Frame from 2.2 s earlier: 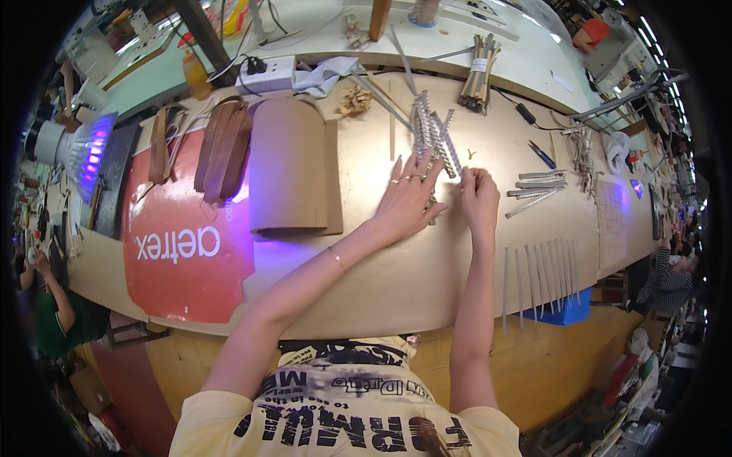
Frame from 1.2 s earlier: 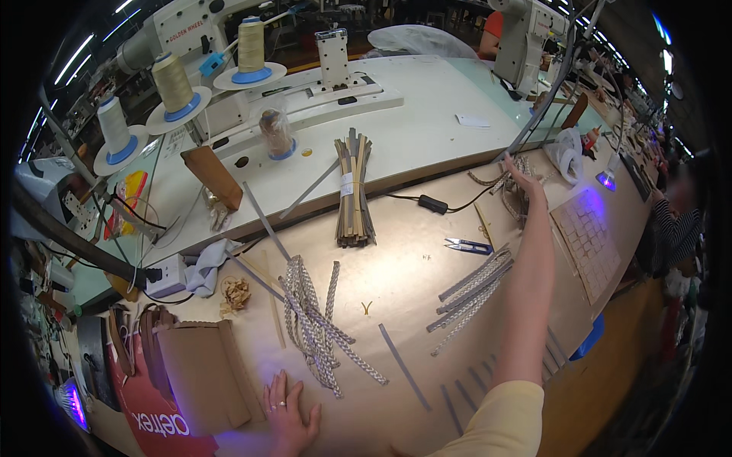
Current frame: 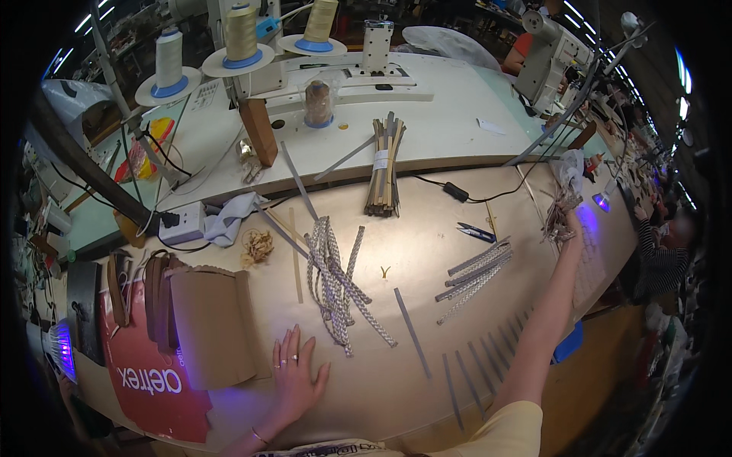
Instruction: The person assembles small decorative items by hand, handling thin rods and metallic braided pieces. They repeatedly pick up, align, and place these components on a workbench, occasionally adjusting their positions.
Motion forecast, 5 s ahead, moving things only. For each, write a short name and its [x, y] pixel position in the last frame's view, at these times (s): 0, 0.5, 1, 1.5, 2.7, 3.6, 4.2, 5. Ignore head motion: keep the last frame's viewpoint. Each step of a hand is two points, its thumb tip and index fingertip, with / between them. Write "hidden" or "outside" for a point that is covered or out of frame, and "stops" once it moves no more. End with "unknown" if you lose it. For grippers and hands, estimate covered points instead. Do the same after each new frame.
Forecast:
bunch of silver braided strips: [559, 217] [412, 207] [416, 214] stops
flat gray strip: [412, 331] [412, 331] [412, 331] [412, 331] [338, 408] [425, 437] [359, 410] [399, 405]
silver braided strip: [368, 315] [368, 315] [368, 315] [368, 315] [368, 315] [372, 308] [339, 387] [346, 387]
left hand: [326, 366]/[310, 340] [328, 361]/[312, 334] [359, 311]/[335, 274] [342, 347]/[321, 308] [319, 388]/[326, 384] [400, 373]/[399, 335] [333, 401]/[329, 367] [320, 396]/[321, 362]
right hand: [555, 200]/[550, 205] [401, 191]/[432, 178] [404, 293]/[424, 282] [417, 299]/[429, 297] [343, 416]/[334, 400] [440, 403]/[428, 406] [353, 407]/[357, 402] [381, 410]/[388, 411]

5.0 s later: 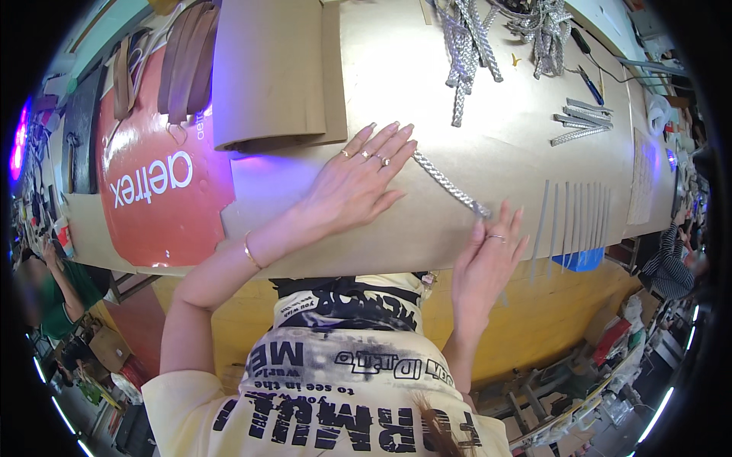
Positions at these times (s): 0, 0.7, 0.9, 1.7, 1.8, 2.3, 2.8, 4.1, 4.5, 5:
flat gray strip: [489, 226] [505, 223] [462, 191] [411, 159] [411, 160] [409, 160] [408, 159] [415, 167] [415, 167] [408, 167]
silver braided strip: [441, 181] [442, 179] [431, 175] [408, 157] [408, 157] [408, 157] hidden [412, 159] [412, 159] [405, 161]
left hand: [395, 190]/[413, 141] [395, 199]/[400, 143] [391, 206]/[399, 154] unknown
right hand: [471, 226]/[474, 231] [502, 231]/[508, 234] [462, 201]/[455, 200] [415, 158]/[413, 170] [415, 158]/[414, 169] [415, 157]/[415, 170] [412, 157]/[415, 169] [425, 167]/[434, 181] [426, 168]/[432, 182] [417, 167]/[426, 182]

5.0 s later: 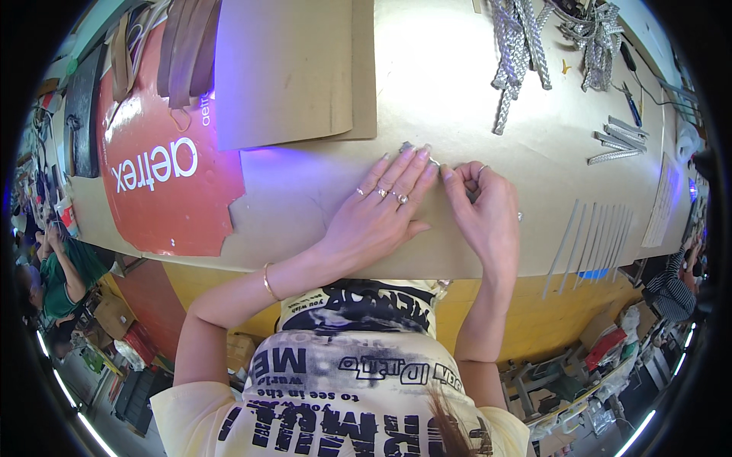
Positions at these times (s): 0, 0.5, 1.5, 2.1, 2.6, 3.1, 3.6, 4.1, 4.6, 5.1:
flat gray strip: [437, 166] [453, 183] [450, 179] [468, 194] [466, 193] [420, 203] [374, 203] stops
silver braided strip: [436, 162] [452, 177] [451, 175] [469, 189] [468, 189] [423, 200] [375, 202] stops
left hand: [417, 226]/[427, 165] [421, 224]/[423, 160] [424, 229]/[444, 178] [429, 231]/[447, 178] [435, 233]/[458, 185] [405, 255]/[412, 197] [380, 261]/[364, 201] [385, 263]/[375, 202] [398, 261]/[398, 207] [396, 259]/[397, 207]
right hand: [449, 170]/[455, 186] [467, 187]/[471, 199] [464, 184]/[468, 197] [484, 199]/[486, 210] [484, 198]/[486, 209] [442, 206]/[450, 217] [406, 216]/[419, 219] [419, 208]/[426, 215] [417, 206]/[425, 213] [437, 210]/[441, 215]

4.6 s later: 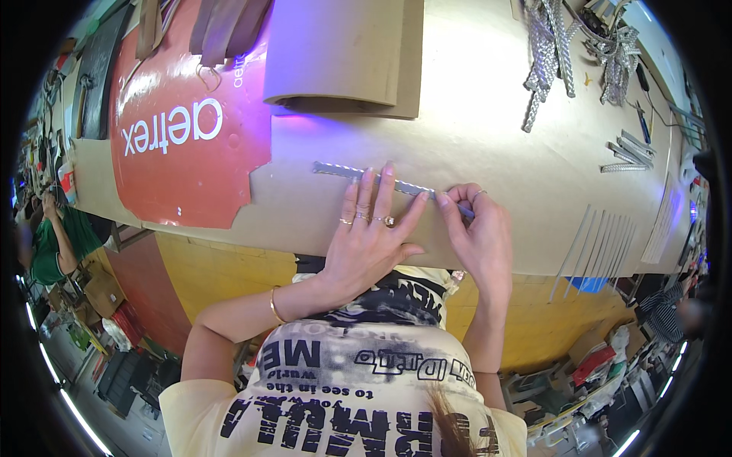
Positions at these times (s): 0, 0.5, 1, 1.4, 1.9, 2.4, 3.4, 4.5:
silver braided strip: [400, 183] [398, 182] [398, 181] [391, 177] [391, 176] [391, 176] [386, 176] [393, 184]
left hand: [415, 250]/[423, 193] [414, 248]/[422, 194] [414, 248]/[428, 199] [416, 252]/[424, 199] [419, 251]/[424, 198] [418, 248]/[422, 197] [427, 252]/[431, 194] [432, 251]/[438, 193]
right hand: [444, 194]/[449, 202] [462, 200]/[463, 206] [461, 196]/[464, 207] [462, 196]/[467, 208] [449, 209]/[457, 211] [464, 195]/[471, 200] [459, 194]/[469, 199] [471, 200]/[476, 205]

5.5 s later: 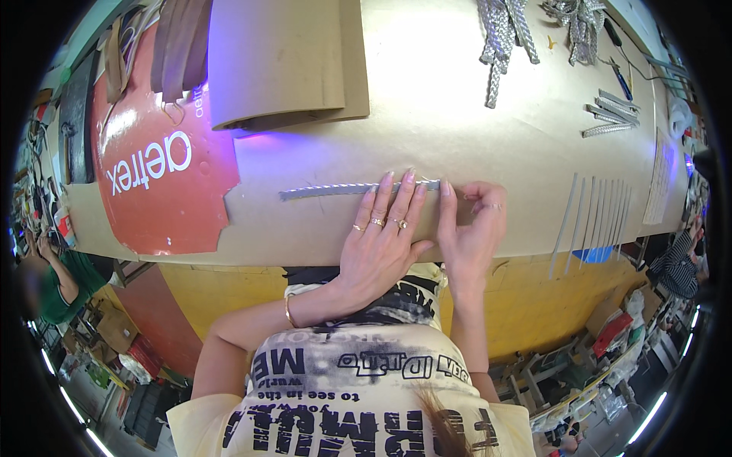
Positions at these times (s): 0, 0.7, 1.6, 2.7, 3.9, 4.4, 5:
flat gray strip: [364, 189] [364, 189] [352, 184] [270, 121] [243, 234] [234, 208] [222, 189]
silver braided strip: [364, 185] [363, 185] [345, 184] [218, 144] [213, 259] [207, 228] [191, 204]
left hand: [425, 245]/[417, 188] [397, 245]/[379, 186] [340, 231]/[294, 180] [198, 137]/[211, 70] [183, 201]/[177, 146] [179, 200]/[156, 131] [161, 201]/[141, 129]
right hand: [449, 187]/[456, 188] [431, 209]/[433, 182] [398, 200]/[406, 170] [324, 163]/[330, 129] [273, 269]/[261, 279] [279, 257]/[268, 249] [303, 203]/[263, 172]

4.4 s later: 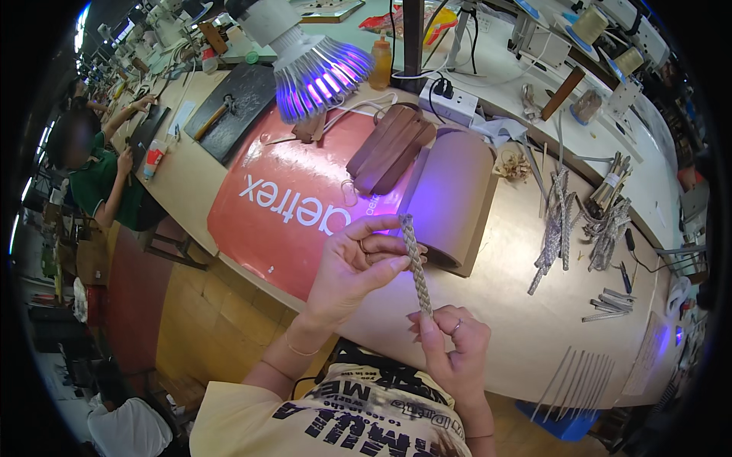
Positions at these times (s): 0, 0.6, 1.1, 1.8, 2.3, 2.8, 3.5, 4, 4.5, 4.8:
flat gray strip: [421, 286] [420, 273] [427, 269] hidden hidden hidden hidden hidden hidden hidden
silver braided strip: [421, 286] [421, 271] [429, 266] [529, 333] [530, 332] [571, 330] [598, 320] [611, 306] stops
silver braided strip: [565, 236] [565, 236] [565, 236] [565, 236] [565, 236] [565, 236] [565, 236] [564, 228] [533, 255] [500, 300]
left hand: [400, 263]/[400, 218] [392, 256]/[393, 209] [400, 247]/[402, 210] [445, 362]/[458, 349] [449, 357]/[459, 346] [544, 417]/[568, 419] [534, 412]/[555, 422] [472, 337]/[487, 328] [468, 340]/[488, 321] [468, 337]/[490, 297]
right hand: [421, 322]/[413, 316] [437, 303]/[447, 278] [441, 305]/[457, 278] [533, 347]/[527, 347] [532, 350]/[529, 355] [563, 348]/[564, 349] [610, 331]/[617, 323] [561, 251]/[565, 248] [538, 306]/[541, 294] [501, 343]/[504, 322]

